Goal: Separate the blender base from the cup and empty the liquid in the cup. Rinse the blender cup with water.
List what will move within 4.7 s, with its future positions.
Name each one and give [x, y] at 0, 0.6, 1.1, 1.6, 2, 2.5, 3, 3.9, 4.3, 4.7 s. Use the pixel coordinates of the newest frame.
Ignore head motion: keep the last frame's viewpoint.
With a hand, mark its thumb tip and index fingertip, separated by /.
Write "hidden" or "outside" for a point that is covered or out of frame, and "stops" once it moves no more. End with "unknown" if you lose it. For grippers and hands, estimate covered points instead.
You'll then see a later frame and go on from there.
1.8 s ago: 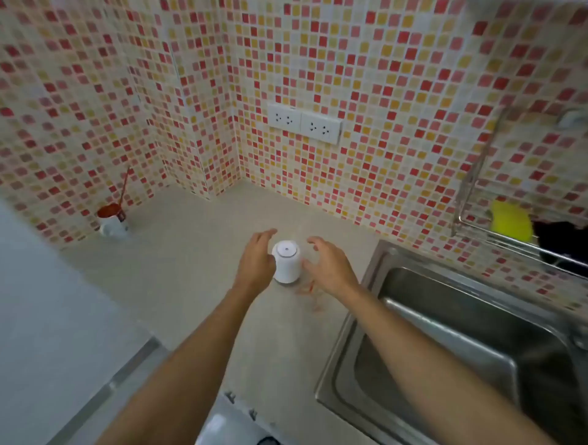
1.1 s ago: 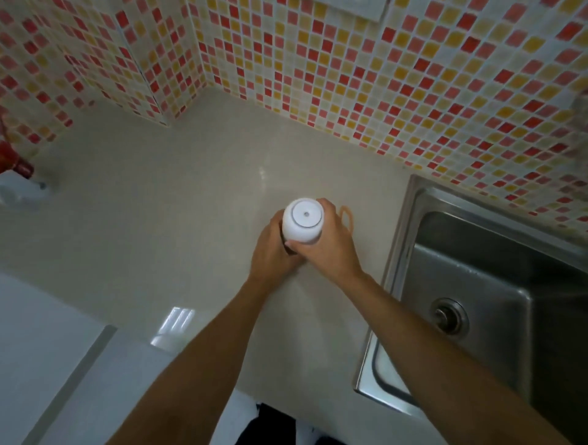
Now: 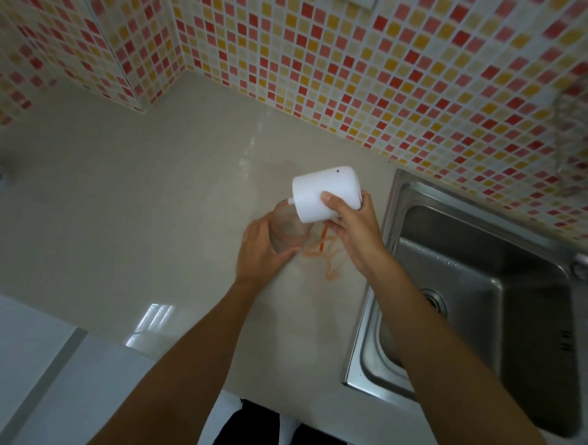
white cylindrical blender base: [326, 194] [368, 169] [361, 171] stops
clear plastic blender cup: [289, 228] [289, 224] [288, 225] [291, 224] [375, 248] [463, 331] [479, 319] [467, 303] [477, 298] [466, 291]
left hand: [302, 247]/[276, 213] [301, 244]/[277, 217] [300, 246]/[276, 217] [313, 245]/[288, 211] [396, 277]/[379, 234] [491, 368]/[462, 315] [487, 347]/[483, 306] [445, 308]/[477, 293] [462, 310]/[499, 300] [450, 316]/[487, 303]
right hand: [322, 195]/[342, 185] [351, 177]/[377, 161] [340, 184]/[376, 167] [369, 212]/[391, 193] [468, 292]/[474, 277] [505, 398]/[506, 374] [502, 401]/[506, 382] [505, 403]/[505, 382] [505, 403]/[504, 382] [500, 401]/[501, 383]

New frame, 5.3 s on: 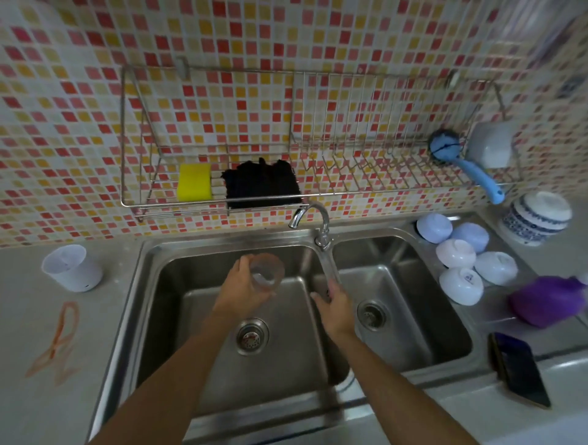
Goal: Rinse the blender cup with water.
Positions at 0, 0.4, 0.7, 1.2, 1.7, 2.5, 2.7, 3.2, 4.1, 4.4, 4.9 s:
clear plastic blender cup: [266, 272] [277, 259] [281, 253] [293, 244] [294, 239] [304, 242] [301, 256] [288, 247] [274, 261] [273, 264] [253, 287]
left hand: [277, 297]/[259, 261] [288, 280]/[270, 250] [295, 273]/[273, 243] [309, 261]/[285, 231] [309, 255]/[286, 230] [321, 258]/[298, 240] [317, 272]/[293, 252] [304, 264]/[282, 243] [292, 274]/[265, 257] [294, 280]/[263, 260] [267, 307]/[243, 281]
right hand: [311, 296]/[324, 281] [329, 235]/[328, 236] [325, 241]/[319, 241] [323, 244]/[316, 242] [322, 243]/[316, 239] [324, 243]/[316, 240] [323, 243]/[317, 241] [322, 242]/[319, 237] [329, 283]/[330, 276] [316, 315]/[321, 302] [295, 376]/[299, 371]

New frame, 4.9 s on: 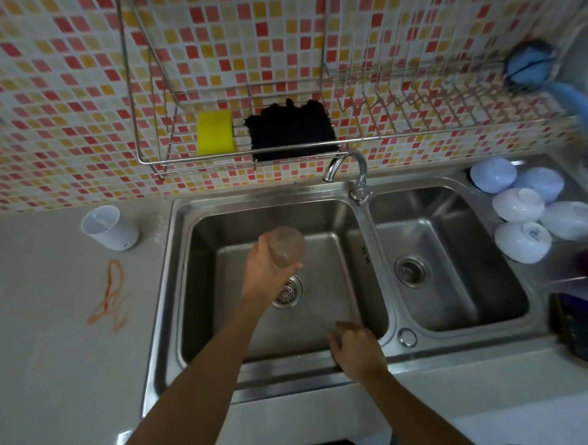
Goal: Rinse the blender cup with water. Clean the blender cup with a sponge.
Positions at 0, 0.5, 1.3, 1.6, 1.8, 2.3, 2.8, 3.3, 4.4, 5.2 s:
clear plastic blender cup: [286, 247] [278, 278] [271, 262] [274, 256] [257, 257] [221, 235] [179, 213] [183, 214] [233, 218] [241, 226]
yellow and green sponge: [216, 133] [216, 133] [216, 133] [216, 133] [216, 133] [216, 133] [207, 129] [216, 103] [253, 217] [260, 226]
left hand: [302, 267]/[275, 240] [281, 293]/[275, 263] [257, 276]/[283, 253] [256, 268]/[285, 255] [250, 277]/[263, 243] [244, 248]/[201, 214] [209, 230]/[155, 193] [213, 232]/[158, 190] [243, 235]/[223, 193] [250, 245]/[242, 199]
right hand: [331, 333]/[335, 327] [335, 334]/[343, 347] [336, 333]/[341, 337] [337, 335]/[342, 338] [336, 336]/[341, 337] [286, 219]/[289, 199] [190, 135]/[205, 101] [218, 93]/[216, 89] [255, 235]/[250, 223] [278, 241]/[262, 232]

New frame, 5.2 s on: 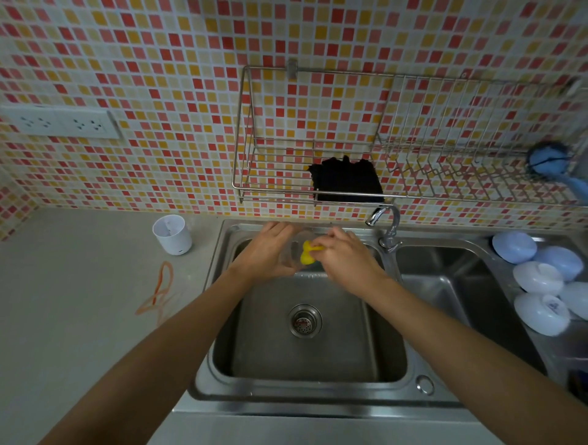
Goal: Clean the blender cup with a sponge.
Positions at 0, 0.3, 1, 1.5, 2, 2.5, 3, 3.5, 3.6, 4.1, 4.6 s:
clear plastic blender cup: [298, 249] [297, 247] [297, 245] [303, 236] [306, 239] [308, 242] [302, 242] [305, 240] [305, 239] [303, 247] [307, 242]
left hand: [302, 266]/[302, 227] [300, 265]/[302, 224] [309, 267]/[294, 221] [312, 255]/[303, 214] [308, 260]/[309, 219] [309, 262]/[312, 222] [306, 260]/[308, 219] [311, 260]/[311, 217] [314, 264]/[311, 217] [309, 269]/[302, 224] [314, 264]/[314, 222]
right hand: [326, 267]/[313, 257] [311, 260]/[302, 255] [316, 263]/[305, 250] [309, 248]/[302, 239] [309, 258]/[302, 253] [312, 257]/[308, 259] [328, 274]/[315, 250] [326, 257]/[314, 251] [323, 254]/[313, 249] [322, 265]/[305, 257] [329, 257]/[308, 253]

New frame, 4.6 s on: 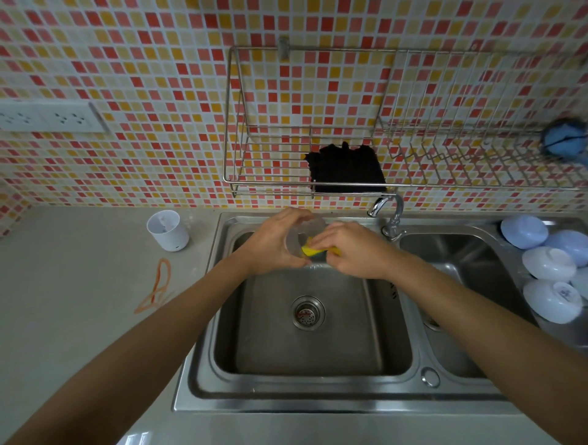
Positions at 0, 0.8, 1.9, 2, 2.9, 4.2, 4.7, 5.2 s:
clear plastic blender cup: [305, 238] [300, 216] [305, 237] [306, 235] [304, 239] [301, 237] [304, 237] [307, 244]
yellow and green sponge: [313, 249] [304, 223] [317, 231] [314, 226] [302, 248] [304, 227] [306, 239] [311, 245]
left hand: [312, 260]/[312, 215] [317, 244]/[293, 197] [315, 261]/[314, 215] [314, 258]/[315, 212] [307, 260]/[308, 217] [312, 260]/[308, 213] [311, 259]/[307, 212] [315, 264]/[312, 219]
right hand: [328, 253]/[306, 249] [315, 233]/[309, 230] [334, 244]/[323, 241] [331, 238]/[319, 233] [310, 249]/[300, 245] [324, 243]/[311, 231] [321, 251]/[313, 254] [331, 260]/[322, 259]

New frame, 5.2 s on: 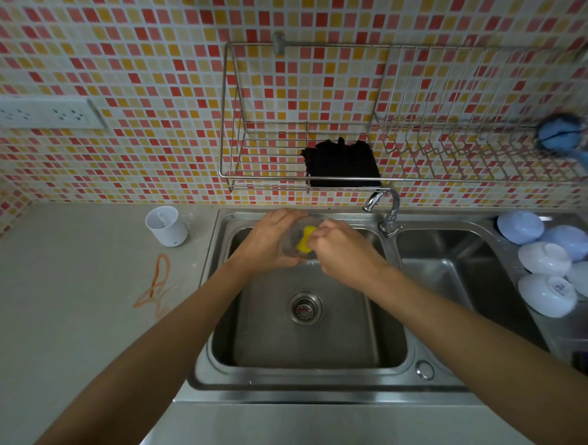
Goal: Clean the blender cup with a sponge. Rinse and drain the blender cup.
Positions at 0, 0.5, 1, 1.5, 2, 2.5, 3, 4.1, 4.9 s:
clear plastic blender cup: [302, 238] [288, 230] [289, 229] [291, 235] [275, 236] [283, 234] [342, 234] [367, 230] [365, 235]
yellow and green sponge: [307, 239] [323, 225] [341, 233] [352, 217] [276, 142] [271, 153] [275, 158] stops
left hand: [310, 258]/[307, 213] [296, 251]/[286, 206] [299, 251]/[284, 204] [302, 254]/[285, 212] [288, 255]/[269, 214] [296, 254]/[279, 214] [354, 255]/[338, 218] [377, 249]/[360, 215] [378, 252]/[358, 221]
right hand: [325, 254]/[317, 252] [328, 224]/[321, 220] [342, 224]/[339, 224] [363, 206]/[348, 208] [277, 150]/[281, 142] [273, 158]/[274, 156] [400, 232]/[403, 237] [388, 232]/[384, 235] [387, 230]/[384, 233]

